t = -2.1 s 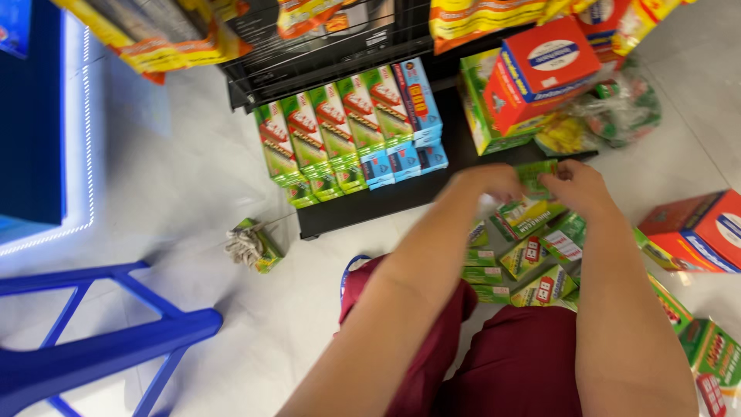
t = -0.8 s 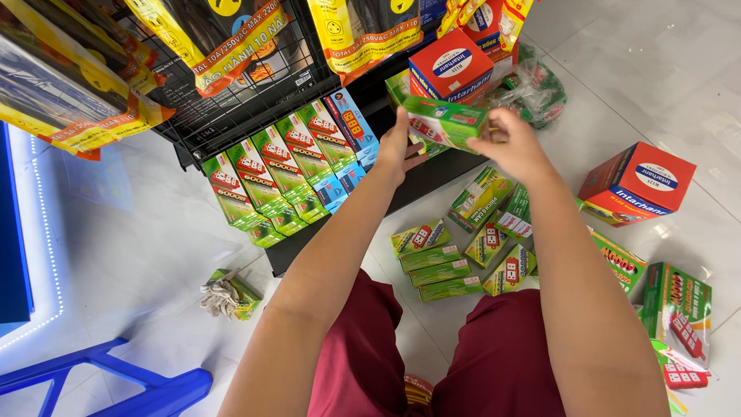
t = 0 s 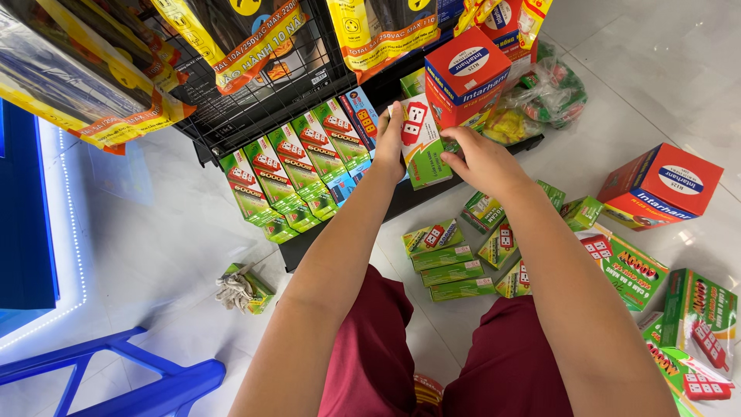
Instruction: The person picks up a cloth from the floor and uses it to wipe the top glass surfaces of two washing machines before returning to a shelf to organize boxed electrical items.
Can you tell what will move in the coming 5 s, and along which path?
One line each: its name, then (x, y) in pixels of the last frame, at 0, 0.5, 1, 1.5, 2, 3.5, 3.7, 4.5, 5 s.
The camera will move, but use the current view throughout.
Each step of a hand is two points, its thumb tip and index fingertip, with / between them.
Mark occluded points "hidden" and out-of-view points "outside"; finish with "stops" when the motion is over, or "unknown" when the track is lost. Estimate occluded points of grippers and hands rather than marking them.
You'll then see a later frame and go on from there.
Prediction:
green and white power socket box: (421, 141) (423, 144) (404, 148) (403, 150) (412, 146) (395, 213) (438, 218) (488, 240) (488, 240)
crumpled beige glove-like cloth: (235, 290) (235, 290) (235, 290) (235, 290) (235, 290) (236, 288) (257, 283) (521, 184) (521, 175)
left hand: (397, 104)/(400, 105) (396, 105)/(404, 108) (375, 113)/(376, 119) (373, 115)/(370, 123) (382, 112)/(385, 119) (253, 286)/(247, 274) (272, 280)/(274, 267) (515, 178)/(522, 156) (517, 171)/(516, 153)
right hand: (442, 157)/(445, 133) (446, 162)/(450, 137) (452, 170)/(454, 145) (452, 178)/(454, 163) (437, 156)/(445, 134) (398, 211)/(413, 191) (439, 216)/(459, 204) (513, 196)/(526, 161) (512, 182)/(514, 167)

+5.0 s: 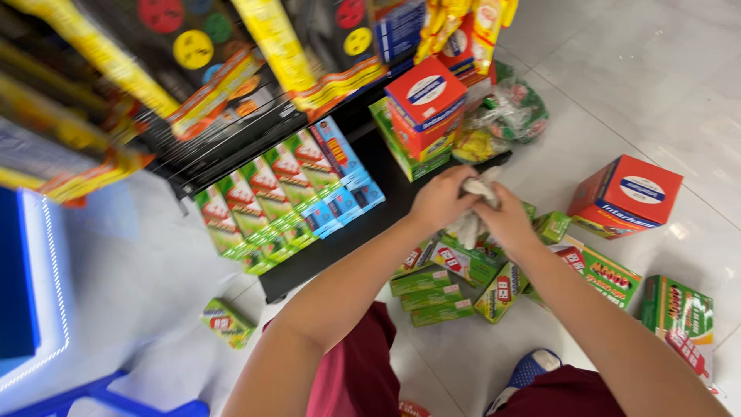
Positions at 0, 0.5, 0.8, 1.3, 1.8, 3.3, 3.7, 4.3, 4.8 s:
crumpled beige glove-like cloth: (476, 203) (487, 183) (651, 213) hidden hidden hidden hidden hidden hidden
left hand: (475, 197)/(473, 179) (459, 187)/(458, 183) (585, 216)/(576, 206) unknown
right hand: (475, 206)/(476, 190) (463, 193)/(469, 182) (612, 231)/(590, 223) unknown

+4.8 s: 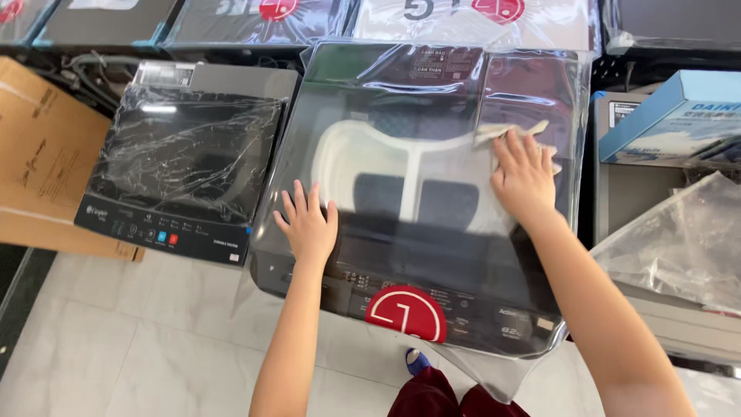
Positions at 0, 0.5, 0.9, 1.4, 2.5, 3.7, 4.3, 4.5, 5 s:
crumpled beige glove-like cloth: (518, 147) (334, 207) (522, 179) (384, 247) (386, 182) (535, 196) (423, 222) (371, 224) (528, 212)
left hand: (331, 202)/(314, 180) (294, 203)/(307, 178) (305, 205)/(326, 191) (305, 199)/(329, 196) (345, 204)/(344, 184) (352, 208)/(347, 189) (349, 208)/(347, 191) (333, 202)/(344, 193) (297, 207)/(319, 194)
right hand: (493, 168)/(491, 136) (327, 247)/(317, 215) (478, 204)/(492, 175) (358, 293)/(360, 256) (359, 208)/(373, 177) (500, 212)/(524, 183) (388, 256)/(404, 220) (349, 264)/(350, 227) (490, 229)/(511, 198)

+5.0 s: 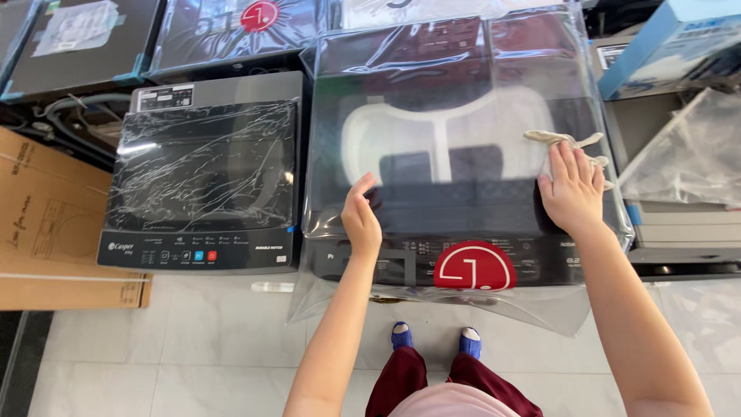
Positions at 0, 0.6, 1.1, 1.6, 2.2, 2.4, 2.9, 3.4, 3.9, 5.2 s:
crumpled beige glove-like cloth: (570, 155) (370, 195) (383, 198) (542, 156) (538, 161) (464, 181) (359, 187) (415, 87) (525, 45) (542, 68)
left hand: (358, 192)/(371, 178) (334, 207)/(346, 175) (361, 190)/(367, 172) (401, 196)/(392, 179) (403, 196)/(392, 178) (402, 195)/(391, 176) (329, 192)/(323, 169) (380, 163)/(365, 139) (382, 160)/(366, 133) (383, 159)/(362, 133)
right hand: (535, 180)/(549, 147) (359, 230)/(348, 204) (376, 236)/(365, 208) (524, 192)/(526, 156) (516, 195)/(526, 159) (456, 225)/(450, 187) (355, 227)/(339, 200) (410, 122)/(404, 92) (502, 67)/(512, 41) (516, 97)/(528, 66)

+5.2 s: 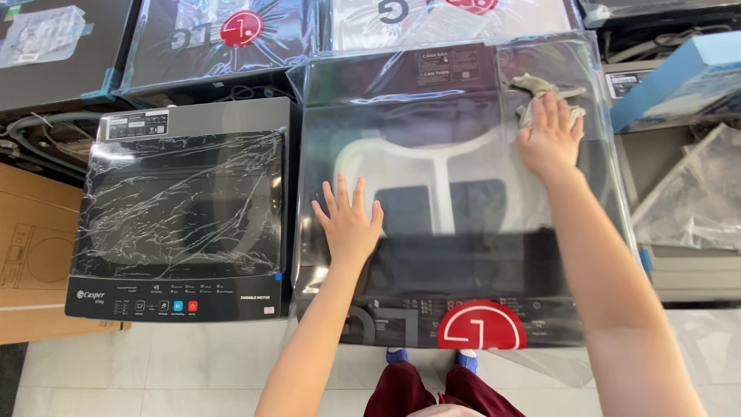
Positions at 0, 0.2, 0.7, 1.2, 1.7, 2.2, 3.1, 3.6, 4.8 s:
crumpled beige glove-like cloth: (548, 102) (507, 134) (486, 225) (474, 239) (549, 262) (523, 256) (446, 274) (606, 269) (483, 236)
left hand: (378, 204)/(355, 176) (363, 199)/(330, 171) (359, 198)/(341, 173) (371, 201)/(352, 175) (372, 201)/(363, 183) (345, 211)/(358, 204) (355, 277)/(344, 249) (349, 275)/(345, 252) (346, 273)/(344, 252)
right hand: (520, 132)/(533, 99) (472, 179)/(483, 141) (483, 263)/(482, 227) (455, 280)/(460, 243) (531, 301)/(533, 261) (496, 300)/(503, 262) (445, 313)/(432, 281) (585, 306)/(588, 269) (471, 277)/(469, 236)

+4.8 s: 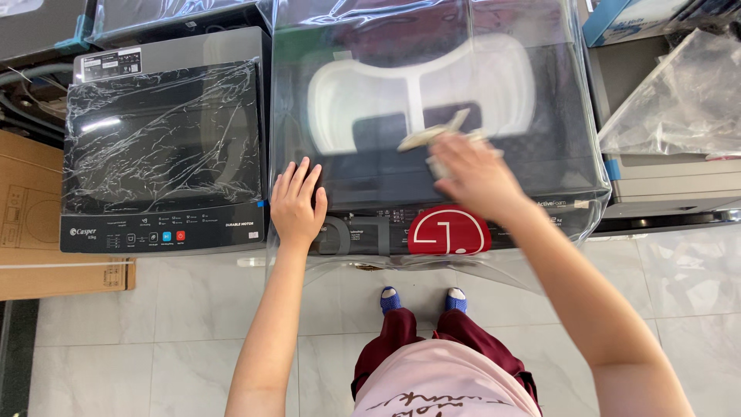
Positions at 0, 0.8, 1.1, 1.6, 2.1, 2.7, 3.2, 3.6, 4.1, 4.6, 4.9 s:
crumpled beige glove-like cloth: (450, 144) (390, 117) (339, 154) (341, 177) (311, 180) (193, 184) (128, 204) (247, 197) (155, 217) (248, 215) (242, 211)
left hand: (320, 186)/(317, 166) (319, 188)/(309, 160) (312, 186)/(310, 162) (311, 188)/(310, 165) (274, 189)/(270, 168) (112, 194)/(96, 177) (109, 203)/(97, 182) (112, 202)/(97, 181) (102, 216)/(95, 195) (102, 218)/(94, 196) (101, 222)/(91, 197)
right hand: (440, 185)/(437, 145) (363, 163)/(373, 122) (328, 199)/(321, 164) (335, 221)/(320, 190) (308, 202)/(296, 188) (183, 208)/(176, 184) (122, 233)/(108, 206) (237, 215)/(239, 187) (142, 254)/(141, 219) (238, 237)/(243, 212) (227, 227)/(237, 204)

